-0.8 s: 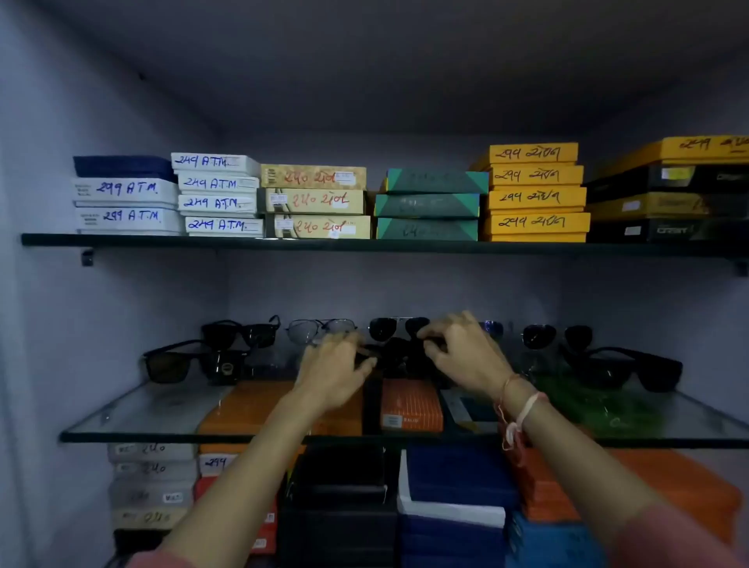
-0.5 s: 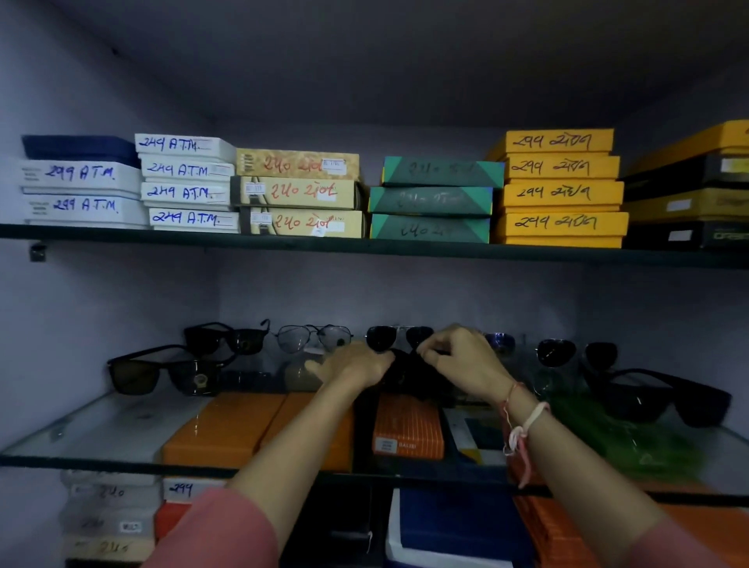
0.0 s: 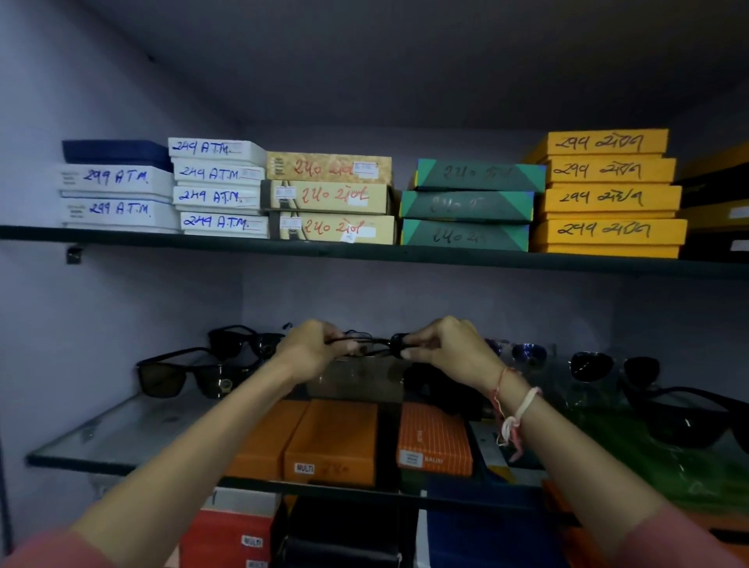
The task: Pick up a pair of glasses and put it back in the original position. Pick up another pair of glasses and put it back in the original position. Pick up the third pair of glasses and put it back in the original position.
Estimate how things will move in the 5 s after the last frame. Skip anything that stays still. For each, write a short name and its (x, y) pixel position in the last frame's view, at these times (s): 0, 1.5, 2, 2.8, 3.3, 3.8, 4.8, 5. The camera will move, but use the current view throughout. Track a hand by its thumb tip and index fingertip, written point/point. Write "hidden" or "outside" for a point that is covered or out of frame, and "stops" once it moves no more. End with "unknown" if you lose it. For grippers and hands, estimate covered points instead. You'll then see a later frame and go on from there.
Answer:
brown-tinted sunglasses: (365, 345) (319, 385) stops
black sunglasses with dark lenses: (439, 383) (439, 383) (471, 381) (441, 375) (429, 396) (424, 376) (419, 388) (432, 390)
left hand: (358, 341)/(354, 352) (312, 335)/(283, 343) (392, 337)/(390, 341) (412, 357)/(399, 353) (387, 362)/(368, 371) (379, 342)/(368, 349) (387, 362)/(367, 359) (384, 360)/(366, 353)
right hand: (403, 352)/(403, 337) (421, 354)/(453, 367) (489, 392)/(501, 389) (480, 359)/(484, 349) (481, 384)/(489, 387) (476, 349)/(497, 355) (470, 369)/(484, 374) (469, 364)/(491, 376)

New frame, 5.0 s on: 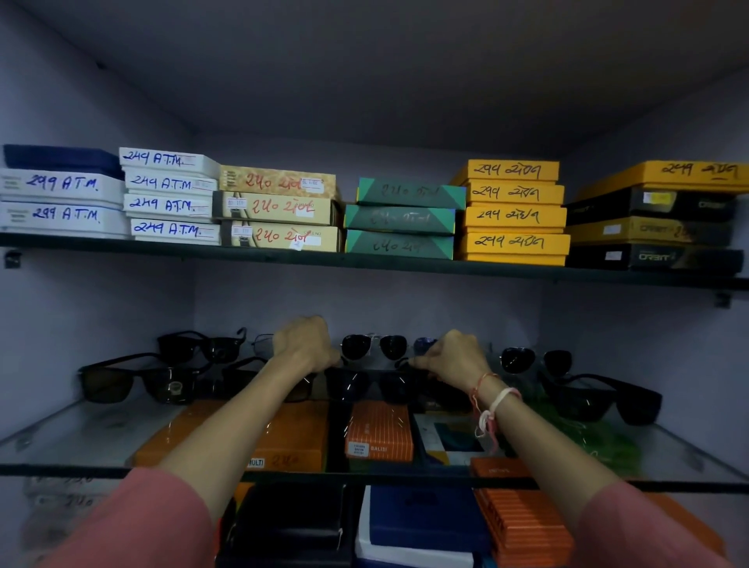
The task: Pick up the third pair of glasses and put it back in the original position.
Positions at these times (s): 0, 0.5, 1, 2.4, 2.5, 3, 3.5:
dark-framed sunglasses with olive lenses: (440, 388) (452, 376) (417, 338) (492, 370) (504, 371) (492, 386) (491, 392)
left hand: (334, 358)/(317, 353) (335, 356)/(320, 354) (373, 305)/(358, 310) (438, 339)/(423, 357) (451, 340)/(433, 356) (446, 366)/(429, 357) (455, 351)/(427, 360)
right hand: (410, 359)/(430, 370) (445, 389)/(476, 379) (430, 342)/(441, 335) (533, 345)/(542, 348) (541, 349)/(554, 352) (523, 363)/(539, 363) (520, 363)/(539, 360)

